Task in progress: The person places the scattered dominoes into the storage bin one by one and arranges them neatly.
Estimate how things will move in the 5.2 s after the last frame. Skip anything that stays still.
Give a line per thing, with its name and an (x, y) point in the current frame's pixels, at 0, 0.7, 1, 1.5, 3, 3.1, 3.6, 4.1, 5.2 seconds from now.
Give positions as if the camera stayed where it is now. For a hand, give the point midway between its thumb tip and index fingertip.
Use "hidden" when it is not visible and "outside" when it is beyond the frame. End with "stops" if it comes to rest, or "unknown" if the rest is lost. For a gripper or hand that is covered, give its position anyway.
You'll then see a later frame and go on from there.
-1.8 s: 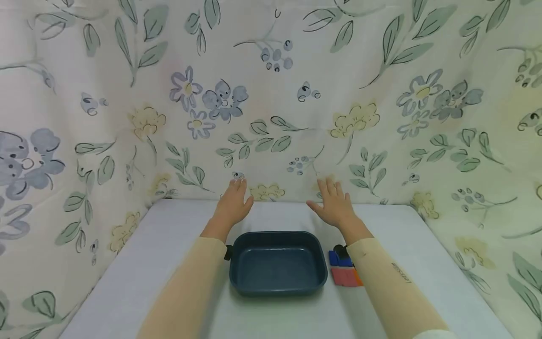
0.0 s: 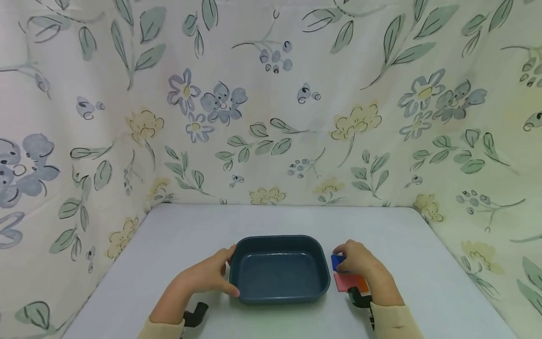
blue domino: (335, 263) (334, 253) (330, 247) (296, 256) (246, 263) stops
right hand: (336, 264) (337, 257) (332, 253) (297, 259) (248, 267) (248, 267) (250, 262) (279, 267) (346, 266)

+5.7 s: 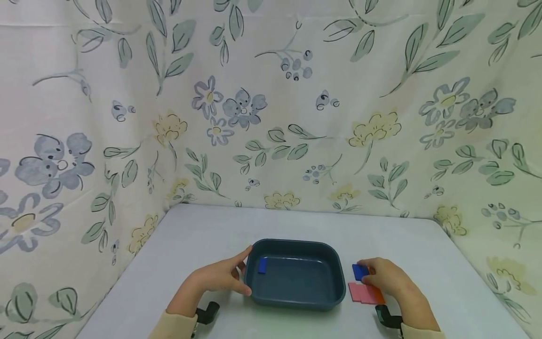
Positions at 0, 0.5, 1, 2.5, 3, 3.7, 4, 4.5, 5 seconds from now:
blue domino: (357, 272) (356, 269) (350, 256) (278, 265) (269, 265) stops
right hand: (360, 275) (359, 272) (354, 262) (280, 267) (272, 268) (268, 268) (271, 267) (284, 276) (311, 264)

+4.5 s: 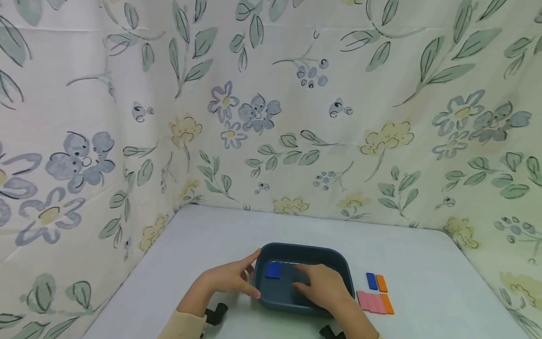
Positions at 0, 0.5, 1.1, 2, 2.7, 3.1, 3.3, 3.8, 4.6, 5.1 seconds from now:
blue domino: (372, 281) (372, 281) (372, 281) (371, 281) (367, 273) (360, 265) (351, 265) (333, 266) (299, 265) (286, 270)
right hand: (293, 280) (321, 270) (362, 269) (373, 284) (369, 277) (361, 270) (353, 270) (334, 270) (299, 269) (288, 274)

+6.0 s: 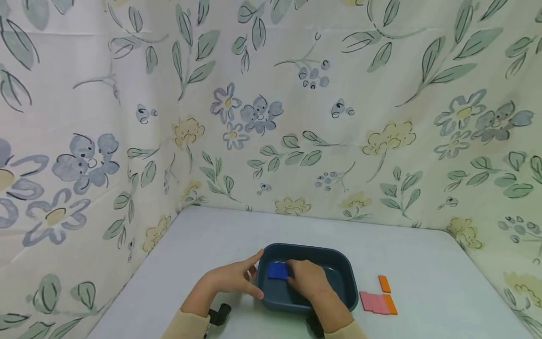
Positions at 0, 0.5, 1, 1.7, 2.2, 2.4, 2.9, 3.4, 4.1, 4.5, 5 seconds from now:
orange domino: (384, 283) (384, 283) (384, 283) (384, 283) (384, 283) (387, 283) (386, 282) (383, 280) (375, 269) (354, 266) (330, 267)
right hand: (286, 273) (288, 272) (314, 273) (362, 270) (386, 282) (386, 285) (387, 286) (384, 284) (373, 273) (352, 271) (328, 273)

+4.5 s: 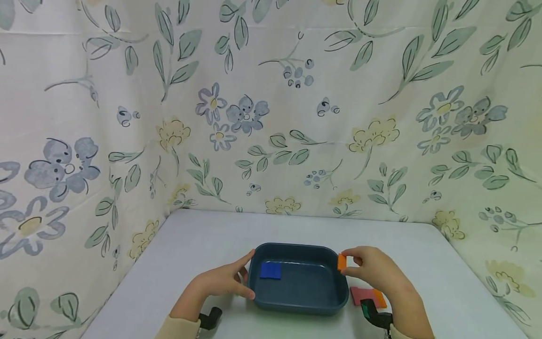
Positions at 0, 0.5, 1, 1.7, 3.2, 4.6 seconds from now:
orange domino: (342, 263) (319, 265) (301, 263) (284, 269) stops
right hand: (341, 267) (318, 271) (300, 269) (285, 273) (292, 273) (356, 293)

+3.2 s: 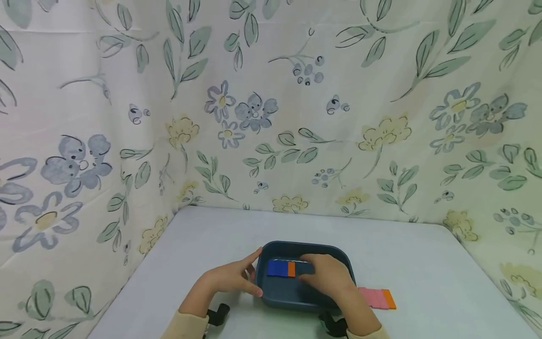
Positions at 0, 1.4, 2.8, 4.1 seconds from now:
pink domino: (362, 294) (362, 294) (372, 279) (301, 272)
right hand: (300, 272) (365, 293) (374, 285) (302, 277)

